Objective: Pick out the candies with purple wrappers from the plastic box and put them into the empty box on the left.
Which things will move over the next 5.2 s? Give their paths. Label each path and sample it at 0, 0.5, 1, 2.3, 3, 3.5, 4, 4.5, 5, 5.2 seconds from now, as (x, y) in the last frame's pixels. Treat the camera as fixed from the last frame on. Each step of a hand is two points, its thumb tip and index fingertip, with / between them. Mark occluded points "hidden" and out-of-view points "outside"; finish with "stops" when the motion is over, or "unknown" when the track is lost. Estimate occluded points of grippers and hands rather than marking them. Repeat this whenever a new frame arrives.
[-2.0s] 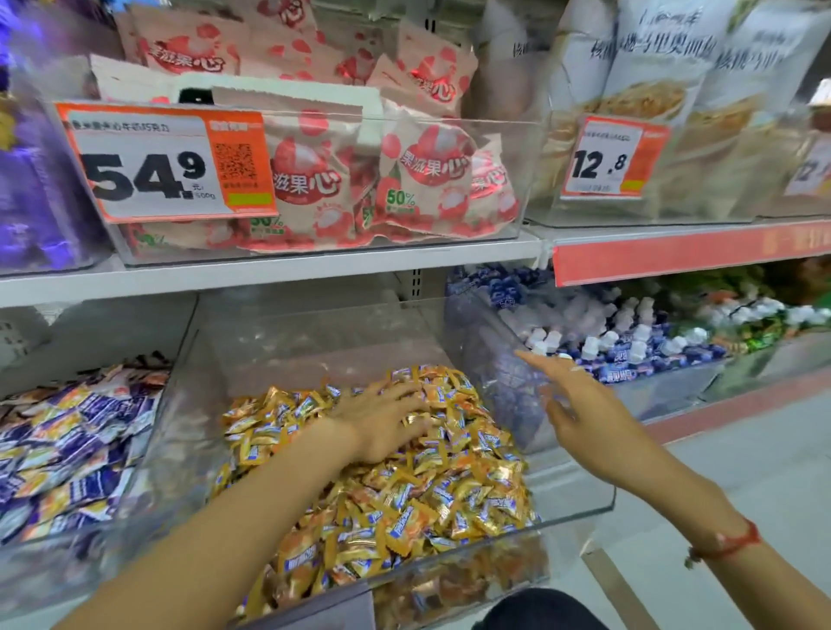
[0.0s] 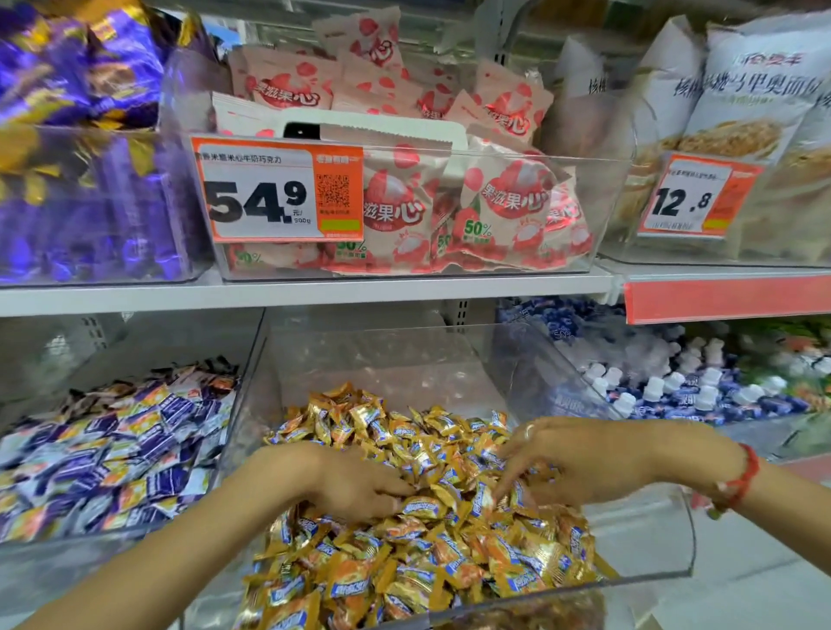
clear plastic bin of gold candies: (428, 487) (428, 487) (428, 487) (385, 424) stops
purple and white wrapped candy: hidden hidden hidden hidden hidden hidden hidden (431, 411) (333, 385) (336, 398)

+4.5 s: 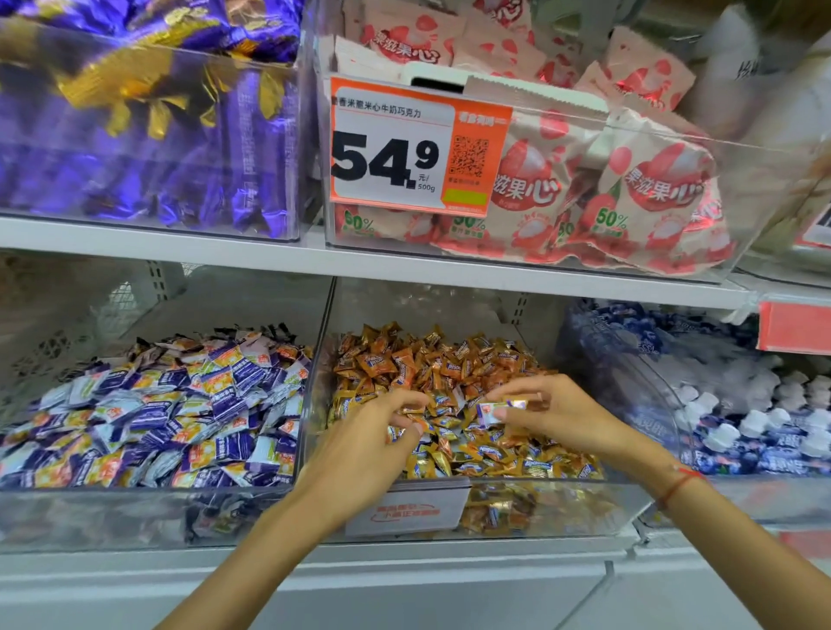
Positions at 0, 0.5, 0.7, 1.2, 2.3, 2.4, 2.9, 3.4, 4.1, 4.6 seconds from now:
purple and white wrapped candy: (500, 412) (409, 371) (408, 385) (396, 390) (389, 393) (392, 398) (257, 365) hidden hidden hidden
purple and white wrapped candy: hidden hidden hidden (414, 366) (401, 378) (404, 382) (265, 347) hidden hidden hidden
purple and white wrapped candy: hidden hidden hidden hidden hidden hidden (439, 423) (439, 436) (438, 455) (445, 432)
left hand: (425, 420)/(436, 393) (403, 371)/(406, 359) (412, 385)/(413, 362) (391, 359)/(410, 370) (416, 387)/(428, 366) (420, 391)/(434, 365) (289, 353)/(301, 332) (285, 371)/(271, 335) (299, 402)/(308, 365) (281, 408)/(297, 367)
right hand: (492, 411)/(483, 402) (452, 357)/(448, 366) (444, 398)/(464, 399) (425, 372)/(418, 356) (420, 463)/(404, 429) (418, 465)/(400, 427) (452, 421)/(435, 416) (427, 456)/(415, 433) (436, 437)/(416, 433) (431, 447)/(438, 438)

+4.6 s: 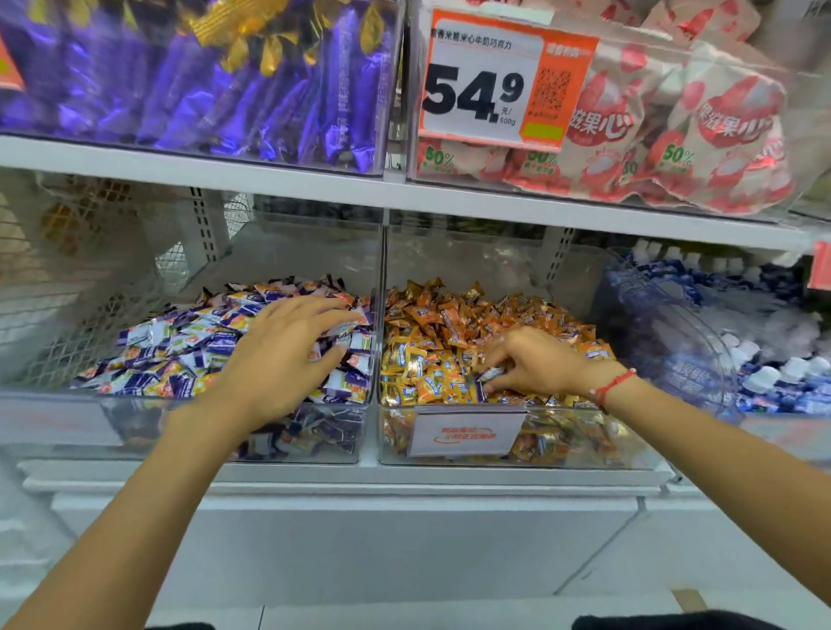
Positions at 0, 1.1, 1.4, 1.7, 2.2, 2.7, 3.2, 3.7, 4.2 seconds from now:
purple and white wrapped candy: hidden hidden (508, 355) (508, 355) hidden hidden hidden (410, 300) hidden
left hand: (349, 343)/(361, 309) (315, 332)/(297, 294) (380, 308)/(384, 273) (403, 328)/(417, 294) (407, 327)/(420, 294) (405, 327)/(420, 294) (402, 329)/(419, 295) (442, 288)/(439, 276) (342, 286)/(331, 277)
right hand: (478, 389)/(483, 383) (415, 302)/(397, 286) (489, 332)/(469, 323) (513, 360)/(523, 349) (474, 377)/(444, 351) (531, 330)/(512, 327) (506, 346)/(518, 364) (436, 292)/(419, 304) (494, 322)/(481, 313)

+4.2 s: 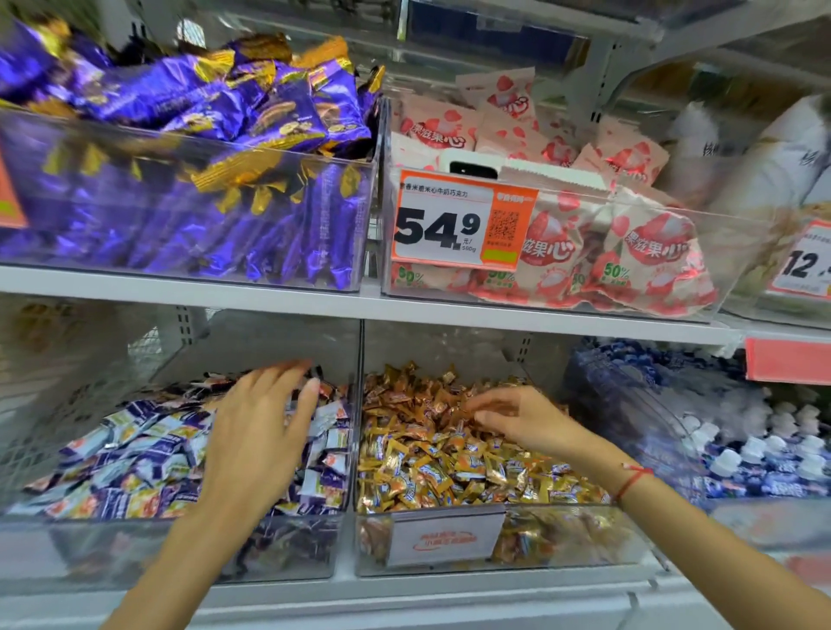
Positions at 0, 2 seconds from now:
left hand: (319, 385)/(308, 372) (372, 408)/(360, 370)
right hand: (468, 411)/(456, 401) (512, 465)/(493, 443)

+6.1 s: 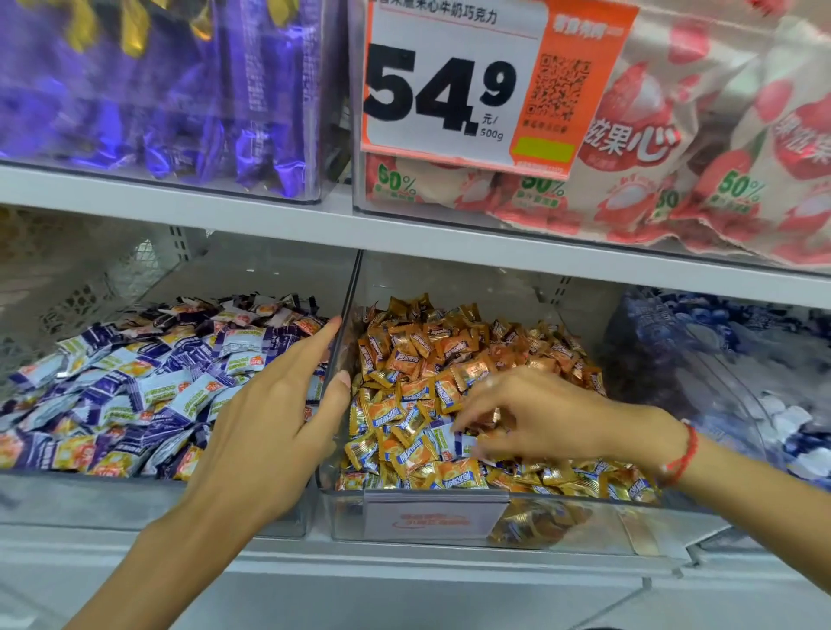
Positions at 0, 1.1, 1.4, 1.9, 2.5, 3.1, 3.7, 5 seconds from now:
purple and white wrapped candy: (441, 440) (441, 440) (441, 440) (424, 429) (219, 328) hidden hidden hidden
purple and white wrapped candy: (467, 446) (465, 412) (438, 448) (413, 436) (327, 317) hidden hidden hidden
purple and white wrapped candy: hidden hidden hidden hidden hidden hidden (419, 420) (354, 337)
left hand: (347, 376)/(347, 307) (323, 352)/(322, 308) (328, 366)/(335, 324) (328, 365)/(337, 325) (267, 322)/(276, 300) (268, 346)/(284, 317) (346, 396)/(344, 336) (366, 356)/(358, 337)
right hand: (466, 451)/(446, 424) (461, 415)/(469, 413) (453, 426)/(423, 407) (406, 450)/(448, 429) (278, 332)/(284, 310) (337, 330)/(308, 305) (415, 431)/(433, 416) (447, 382)/(447, 408)

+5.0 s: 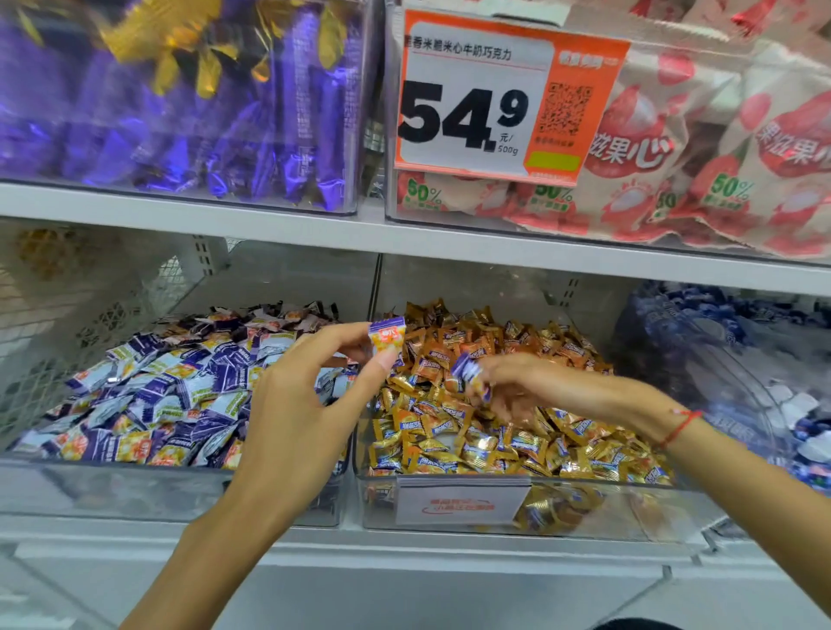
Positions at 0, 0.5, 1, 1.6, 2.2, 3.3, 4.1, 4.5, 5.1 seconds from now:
purple and white wrapped candy: (387, 334) (320, 299) hidden hidden hidden hidden hidden hidden hidden
purple and white wrapped candy: (466, 372) (308, 284) hidden hidden hidden hidden hidden hidden hidden
purple and white wrapped candy: hidden (473, 367) (473, 367) (479, 380) (450, 355) (423, 341) (425, 343) (426, 344) (382, 345)
purple and white wrapped candy: hidden hidden hidden hidden hidden (489, 462) (505, 433) (514, 419) (486, 415)
purple and white wrapped candy: hidden hidden hidden hidden hidden hidden hidden (482, 450) (457, 428)
left hand: (399, 351)/(390, 334) (325, 319)/(322, 298) (395, 393)/(387, 323) (377, 363)/(376, 334) (445, 383)/(432, 317) (425, 364)/(416, 327) unknown
right hand: (466, 379)/(468, 403) (452, 312)/(445, 314) (503, 458)/(484, 440) (472, 391)/(467, 372) (442, 360)/(428, 359) (490, 471)/(464, 445) unknown

